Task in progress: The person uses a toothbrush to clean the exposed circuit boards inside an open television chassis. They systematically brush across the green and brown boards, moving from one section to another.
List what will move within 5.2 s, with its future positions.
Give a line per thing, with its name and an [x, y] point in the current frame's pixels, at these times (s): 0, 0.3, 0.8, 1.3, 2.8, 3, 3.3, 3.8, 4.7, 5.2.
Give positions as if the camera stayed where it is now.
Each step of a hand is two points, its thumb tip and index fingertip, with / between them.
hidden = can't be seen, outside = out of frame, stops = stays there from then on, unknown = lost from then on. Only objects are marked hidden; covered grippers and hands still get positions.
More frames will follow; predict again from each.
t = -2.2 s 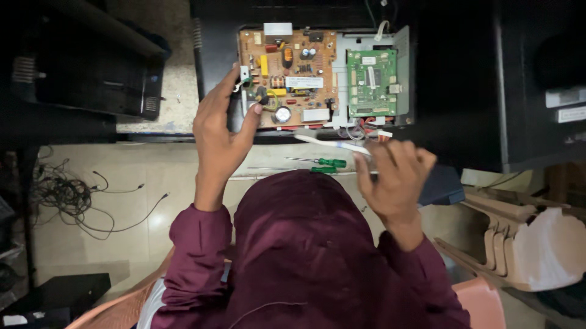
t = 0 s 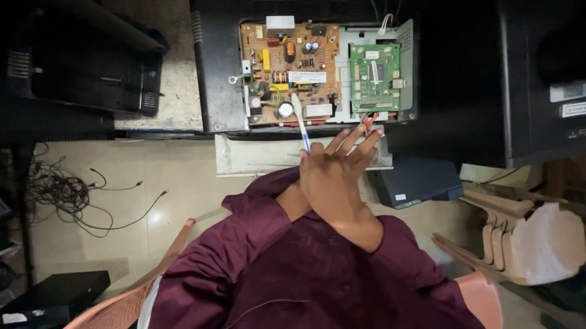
white and blue toothbrush: [307, 145] [306, 150] [308, 152] [309, 146] [350, 153] [310, 157] [298, 149] [301, 154] [327, 130] [360, 149]
left hand: [307, 147]/[349, 132] [322, 159]/[348, 131] [360, 169]/[377, 145] [362, 166]/[375, 147] [358, 169]/[367, 151] [356, 171]/[372, 149] [356, 172]/[369, 145] [355, 166]/[369, 146] [357, 170]/[376, 144] [353, 173]/[374, 150]
right hand: [306, 159]/[320, 158] [305, 164]/[315, 156] [311, 170]/[318, 159] [323, 161]/[326, 150] [358, 167]/[357, 155] [321, 176]/[318, 159] [303, 172]/[307, 152] [308, 172]/[308, 154] [332, 148]/[326, 133] [358, 155]/[350, 157]

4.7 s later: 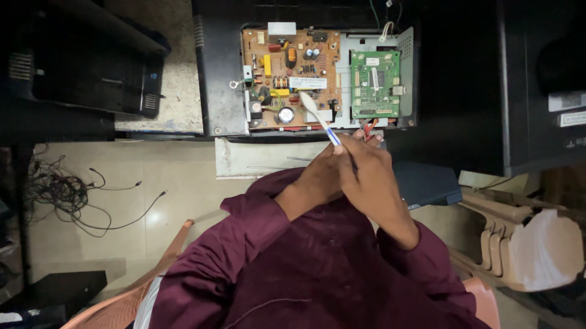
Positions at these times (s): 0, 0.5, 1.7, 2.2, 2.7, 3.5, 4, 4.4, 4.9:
white and blue toothbrush: [331, 134] [364, 154] [365, 106] [358, 98] [349, 104] [354, 99] [366, 103] [348, 94] [309, 83]
left hand: [360, 174]/[380, 148] [356, 177]/[377, 155] [357, 167]/[367, 154] [356, 163]/[370, 149] [352, 166]/[369, 149] [351, 165]/[370, 150] [353, 161]/[369, 149] [348, 168]/[366, 160] [354, 166]/[365, 159]
right hand: [336, 152]/[330, 138] [362, 160]/[353, 161] [369, 102]/[381, 106] [359, 95]/[372, 100] [353, 99]/[368, 102] [357, 97]/[372, 103] [360, 102]/[367, 100] [349, 92]/[354, 81] [309, 84]/[308, 58]

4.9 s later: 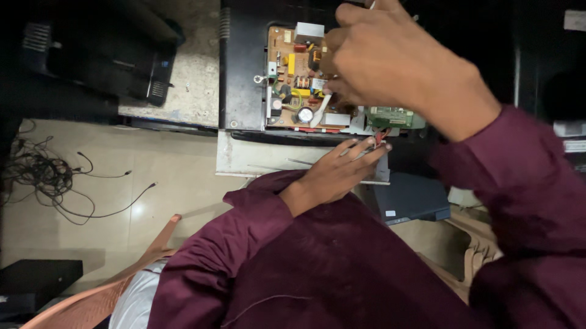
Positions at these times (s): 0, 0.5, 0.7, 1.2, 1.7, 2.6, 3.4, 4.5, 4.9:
white and blue toothbrush: [331, 90] [328, 73] [334, 26] [332, 168] [322, 182] [311, 165] [383, 148] [416, 152] [408, 154]
left hand: [359, 176]/[370, 170] [361, 178]/[369, 172] [359, 178]/[370, 170] [362, 189]/[379, 167] [354, 184]/[377, 162] [337, 223]/[376, 167] [357, 180]/[374, 169] [358, 130]/[367, 115] [358, 120]/[355, 110]
right hand: [331, 90]/[333, 65] [317, 89]/[354, 56] [338, 44]/[365, 24] [328, 178]/[328, 168] [313, 184]/[311, 180] [303, 172]/[298, 169] [386, 153]/[384, 150] [416, 155]/[409, 160] [409, 156]/[403, 160]

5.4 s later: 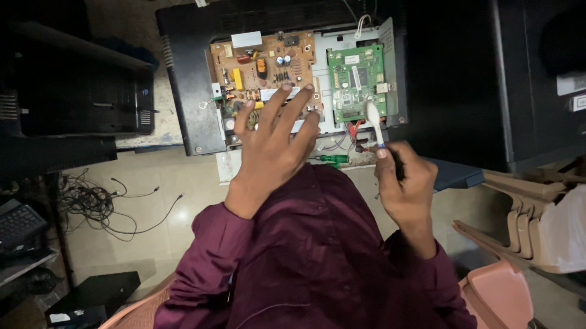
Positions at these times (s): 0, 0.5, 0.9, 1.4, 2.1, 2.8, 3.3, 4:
white and blue toothbrush: [382, 146] [381, 148] [385, 150] [385, 148] [368, 147] [338, 133] [408, 143] [358, 140]
left hand: [312, 126]/[314, 117] [314, 130]/[309, 112] [307, 120]/[310, 112] [310, 130]/[313, 122] [340, 172]/[345, 147] [343, 191]/[345, 170] [340, 175]/[329, 152] [363, 161]/[377, 141]
right hand: [381, 148]/[378, 151] [374, 152]/[376, 154] [376, 152]/[381, 153] [375, 150]/[379, 153] [369, 155]/[366, 150] [340, 144]/[350, 139] [405, 155]/[405, 138] [371, 164]/[372, 144]

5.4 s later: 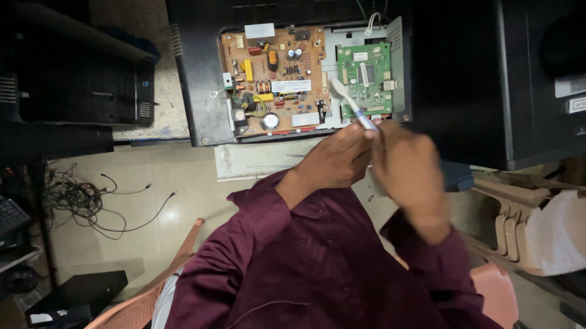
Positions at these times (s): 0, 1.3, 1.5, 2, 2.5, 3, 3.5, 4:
white and blue toothbrush: [360, 115] [352, 133] [340, 120] [347, 114] [343, 113] [339, 113] [340, 122] [339, 109]
left hand: [361, 166]/[369, 152] [366, 165]/[382, 141] [368, 160]/[386, 134] [365, 160]/[383, 134] [369, 160]/[386, 130] [369, 158]/[385, 126] [370, 164]/[386, 127] [369, 165]/[385, 132]
right hand: [368, 132]/[378, 136] [358, 148]/[366, 145] [349, 145]/[358, 143] [352, 137]/[361, 138] [346, 138]/[354, 135] [340, 137]/[351, 141] stops

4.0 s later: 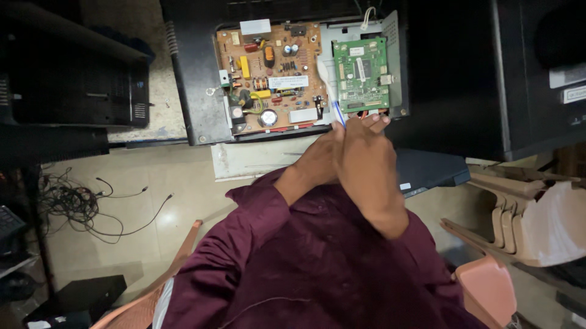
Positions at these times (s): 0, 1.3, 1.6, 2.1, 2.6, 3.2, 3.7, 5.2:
white and blue toothbrush: [336, 105] [354, 112] [360, 84] [355, 87] [343, 79] [348, 78] [356, 114] [322, 82]
left hand: [367, 160]/[382, 127] [361, 156]/[370, 143] [363, 158]/[372, 143] [364, 159]/[369, 148] [364, 158]/[373, 142] [364, 159]/[372, 144] [363, 160]/[371, 148] [359, 162]/[360, 157]
right hand: [336, 130]/[349, 139] [370, 128]/[379, 127] [379, 83]/[386, 83] [372, 86]/[377, 82] [360, 71]/[370, 64] [363, 72]/[372, 62] [366, 122]/[381, 127] [327, 93]/[341, 106]

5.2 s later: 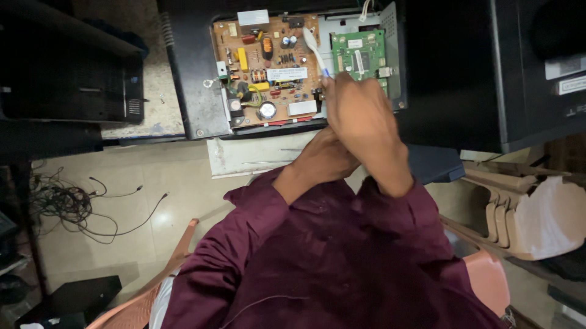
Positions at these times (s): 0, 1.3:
white and blue toothbrush: [325, 72] [334, 62]
left hand: [358, 155]/[360, 150] [362, 157]/[372, 143]
right hand: [330, 83]/[343, 97] [335, 63]/[351, 74]

